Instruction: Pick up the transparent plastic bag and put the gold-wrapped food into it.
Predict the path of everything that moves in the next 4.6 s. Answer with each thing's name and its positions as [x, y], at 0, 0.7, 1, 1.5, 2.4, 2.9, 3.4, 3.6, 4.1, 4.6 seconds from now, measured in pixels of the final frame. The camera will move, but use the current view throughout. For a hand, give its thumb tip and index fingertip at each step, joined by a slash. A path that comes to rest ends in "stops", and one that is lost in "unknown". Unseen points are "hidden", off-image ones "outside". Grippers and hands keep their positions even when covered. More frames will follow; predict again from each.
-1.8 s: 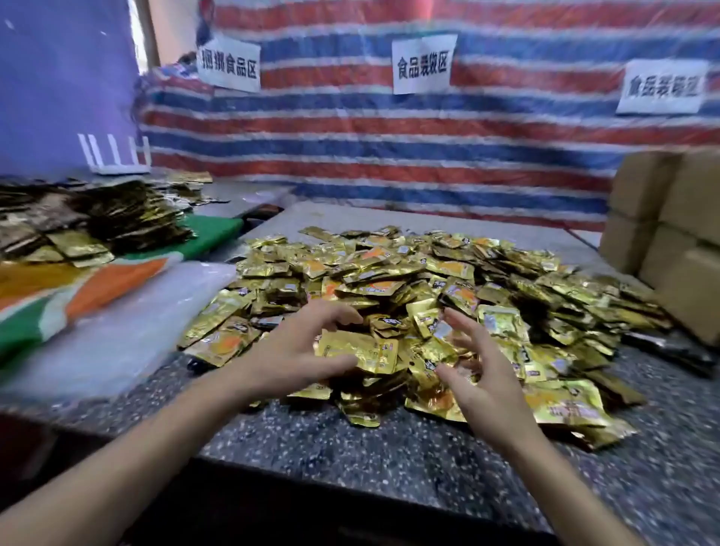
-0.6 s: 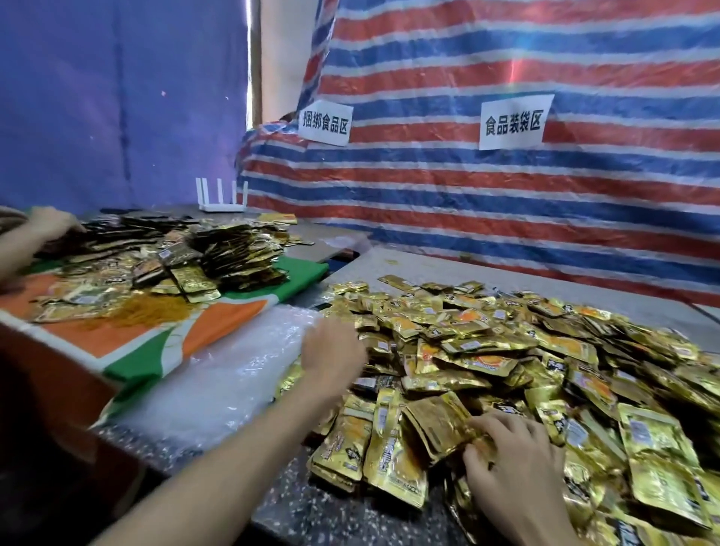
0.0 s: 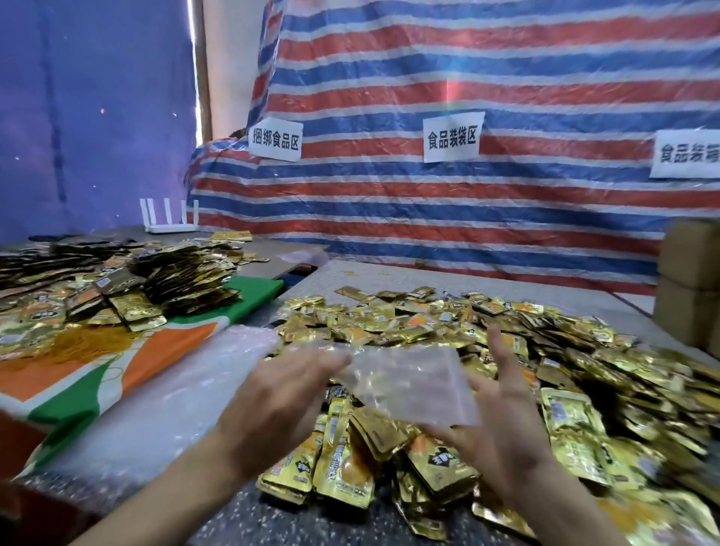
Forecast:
transparent zip bag: [407, 385] [501, 522] outside [501, 522] [470, 505] [471, 479] [496, 487] [530, 500] [545, 518] [575, 534]
bundle of gold snack packets: [380, 432] [380, 432] [380, 432] [380, 432] [388, 391] [408, 374] [458, 452] [477, 476] [511, 493] outside
left hand: [317, 374]/[343, 356] [557, 539]/[531, 506] [440, 506]/[438, 501] [453, 443]/[469, 441] [390, 403]/[404, 393] [372, 342]/[393, 356] [447, 387]/[463, 407] [482, 421]/[490, 442] [530, 401]/[528, 415] [431, 444]/[433, 422]
right hand: [472, 332]/[425, 363] [485, 503]/[510, 509] outside [529, 419]/[503, 384] [513, 417]/[493, 407] [501, 413]/[488, 400] [536, 413]/[502, 397] [526, 403]/[511, 394] [557, 414]/[547, 409] [614, 404]/[595, 402]

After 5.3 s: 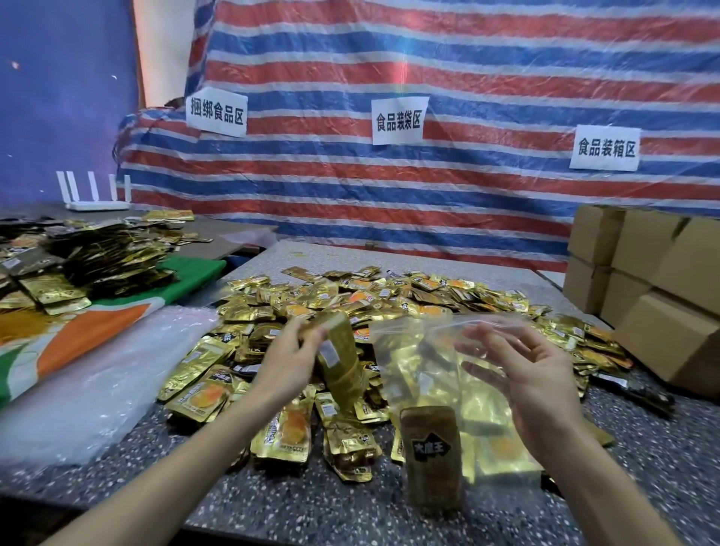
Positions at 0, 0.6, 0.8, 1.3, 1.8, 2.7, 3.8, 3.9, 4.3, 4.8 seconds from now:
transparent zip bag: [452, 411] [443, 409] [447, 409] [457, 408] [415, 377] [423, 410] [416, 365] [422, 363] [397, 390] [422, 407]
bundle of gold snack packets: [431, 457] [429, 456] [432, 455] [436, 466] [397, 398] [394, 448] [372, 410] [378, 402] [359, 426] [392, 442]
bundle of gold snack packets: [338, 358] [411, 279] [415, 325] [414, 367] [430, 356] [449, 363] [432, 324] [434, 331] [428, 370] [444, 433]
left hand: [324, 329]/[327, 336] [381, 248]/[395, 247] [402, 292]/[415, 290] [375, 333]/[391, 322] [403, 294]/[411, 301] [427, 352]/[427, 322] [407, 368]/[388, 319] [405, 364]/[386, 337] [385, 307]/[376, 306] [377, 315]/[389, 310]
right hand: [486, 332]/[476, 327] [452, 331]/[460, 320] [464, 329]/[461, 320] [487, 317]/[473, 319] [466, 367]/[441, 305] [453, 339]/[463, 312] [425, 342]/[456, 300] [429, 342]/[467, 300] [422, 387]/[425, 359] [432, 358]/[453, 369]

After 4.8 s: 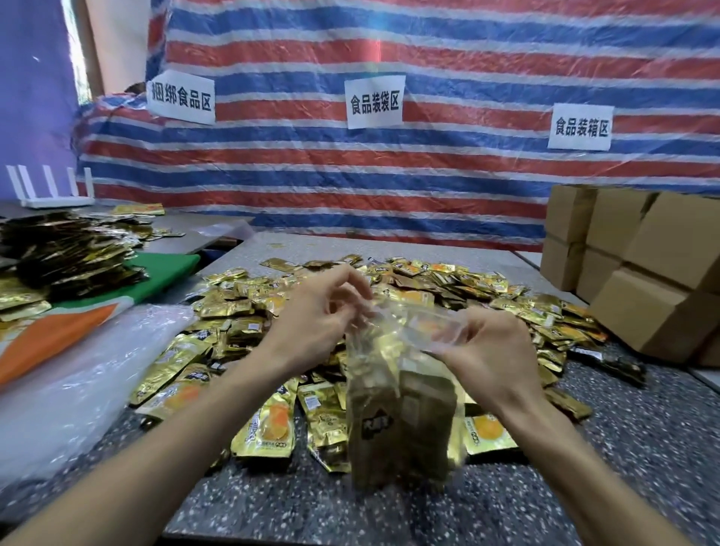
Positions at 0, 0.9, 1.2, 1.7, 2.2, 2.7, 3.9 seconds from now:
transparent zip bag: [405, 394] [402, 389] [394, 392] [385, 404] [376, 416] [380, 406] [383, 411]
bundle of gold snack packets: [374, 433] [358, 429] [353, 434] [355, 444] [350, 454] stops
bundle of gold snack packets: [428, 419] [430, 434] [419, 433] [408, 428] [400, 430] [405, 432] [414, 434]
left hand: [356, 302]/[368, 297] [332, 312]/[341, 306] [337, 318]/[343, 322] [355, 314]/[353, 314] [355, 317]/[356, 316] [359, 314]/[358, 318] [371, 318]/[370, 333]
right hand: [414, 344]/[434, 354] [457, 322]/[447, 325] [454, 323]/[444, 325] [361, 300]/[363, 298] [351, 310]/[355, 314] [356, 317]/[359, 318] [367, 325]/[386, 332]

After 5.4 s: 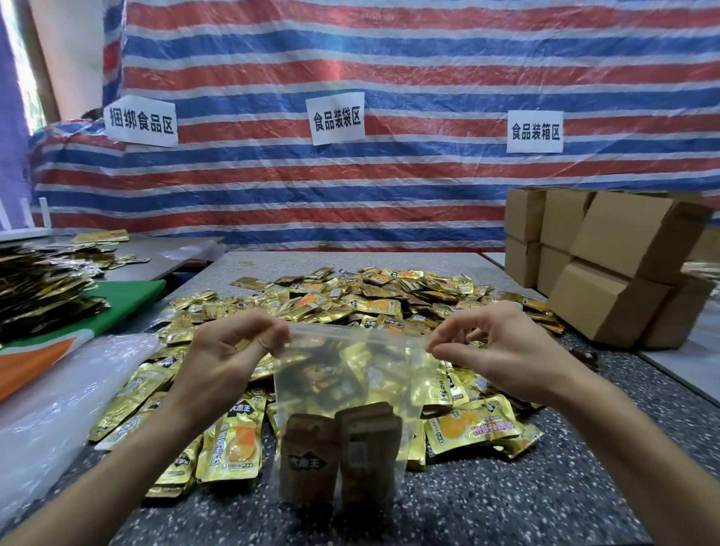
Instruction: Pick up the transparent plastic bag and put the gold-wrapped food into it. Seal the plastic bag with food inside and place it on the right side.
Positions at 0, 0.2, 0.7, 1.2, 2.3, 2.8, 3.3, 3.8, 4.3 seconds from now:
transparent zip bag: [347, 414] [365, 413] [414, 413] [485, 338] hidden [511, 403] stops
bundle of gold snack packets: [309, 459] [320, 457] [350, 457] [439, 392] hidden hidden [521, 404] stops
bundle of gold snack packets: [369, 453] [377, 453] [399, 449] [485, 372] hidden hidden [576, 414] stops
transparent zip bag with red line: hidden hidden hidden hidden [78, 389] [115, 322] [291, 413] [347, 433] [335, 416]
left hand: [282, 333]/[291, 345] [283, 329]/[293, 339] [327, 326]/[337, 340] [375, 290]/[375, 269] [113, 390]/[93, 381] [85, 348]/[91, 350] [276, 496]/[325, 484] [367, 436]/[368, 438] [377, 395]/[381, 402]
right hand: [427, 350]/[425, 354] [427, 344]/[432, 350] [412, 417]/[424, 351] [459, 379]/[467, 354] [344, 370]/[339, 363] [307, 378]/[310, 378] [319, 374]/[298, 393] [365, 412]/[368, 395] [369, 385]/[355, 386]

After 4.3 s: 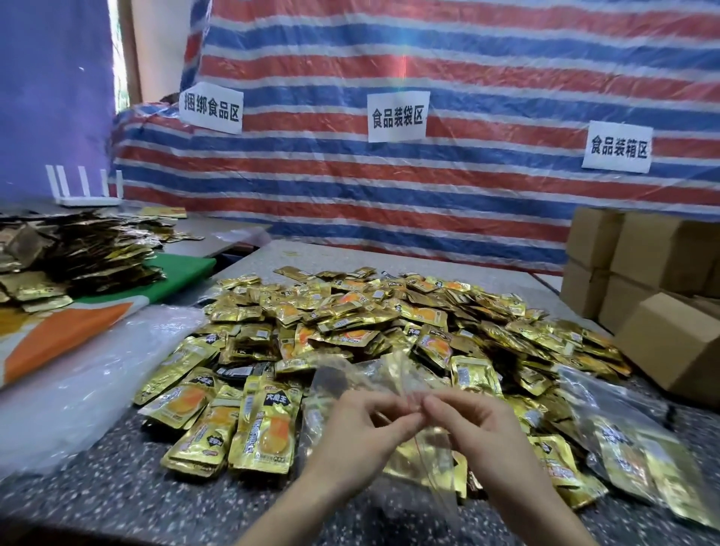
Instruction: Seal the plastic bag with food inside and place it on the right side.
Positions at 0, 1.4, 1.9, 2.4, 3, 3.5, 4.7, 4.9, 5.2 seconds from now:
transparent zip bag with red line: [382, 428] [364, 439] [359, 424] [351, 438] [360, 440] [417, 406] [346, 410] [351, 415] [353, 417]
bundle of gold snack packets: hidden [411, 439] [421, 428] [475, 308] [393, 412] [412, 392] [332, 444] stops
bundle of gold snack packets: [423, 471] [423, 471] [423, 471] [423, 471] [423, 471] [423, 471] [416, 459] [427, 450] [491, 379]
left hand: [430, 413]/[432, 422] [333, 395]/[310, 405] [317, 363]/[331, 367] [343, 399]/[346, 389] [381, 390]/[384, 387] [359, 365]/[368, 341] [333, 358]/[350, 351] [363, 373]/[362, 367] [363, 363]/[362, 356]
right hand: [421, 401]/[406, 399] [447, 382]/[424, 416] [403, 434]/[411, 391] [544, 312]/[505, 304] [422, 373]/[394, 380] [432, 329]/[420, 354] [429, 504]/[412, 446] [425, 464]/[418, 439] [530, 388]/[506, 383]

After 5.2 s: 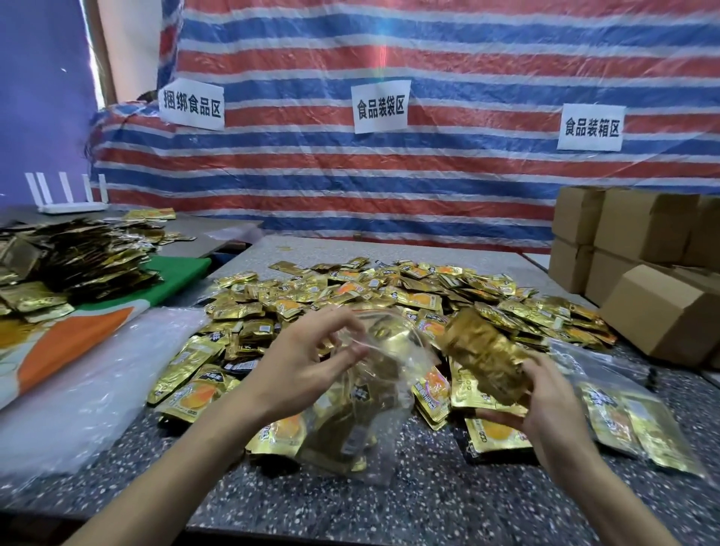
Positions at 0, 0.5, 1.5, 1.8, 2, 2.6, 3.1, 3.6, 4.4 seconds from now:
transparent zip bag with red line: [362, 396] [364, 402] [370, 407] [386, 404] [402, 409] [399, 440] [393, 406] [395, 402] [392, 396]
bundle of gold snack packets: [343, 426] [347, 423] [364, 442] [375, 439] [391, 442] [391, 452] [385, 434] [379, 432] [375, 422]
bundle of gold snack packets: [486, 355] [421, 329] [392, 448] [417, 450] [431, 445] [420, 444] [420, 449] [424, 451] [427, 446]
left hand: [369, 347]/[366, 341] [372, 344]/[372, 344] [323, 335]/[322, 323] [319, 317]/[326, 321] [335, 331]/[340, 330] [361, 330]/[367, 330] [368, 319]/[370, 319] [356, 320]/[356, 323] [327, 314]/[330, 316]
right hand: [521, 361]/[499, 358] [447, 336]/[432, 319] [432, 348]/[422, 336] [455, 317]/[448, 291] [461, 318]/[458, 297] [358, 335]/[360, 319] [377, 319]/[383, 324] [423, 327]/[430, 333] [475, 331]/[476, 337]

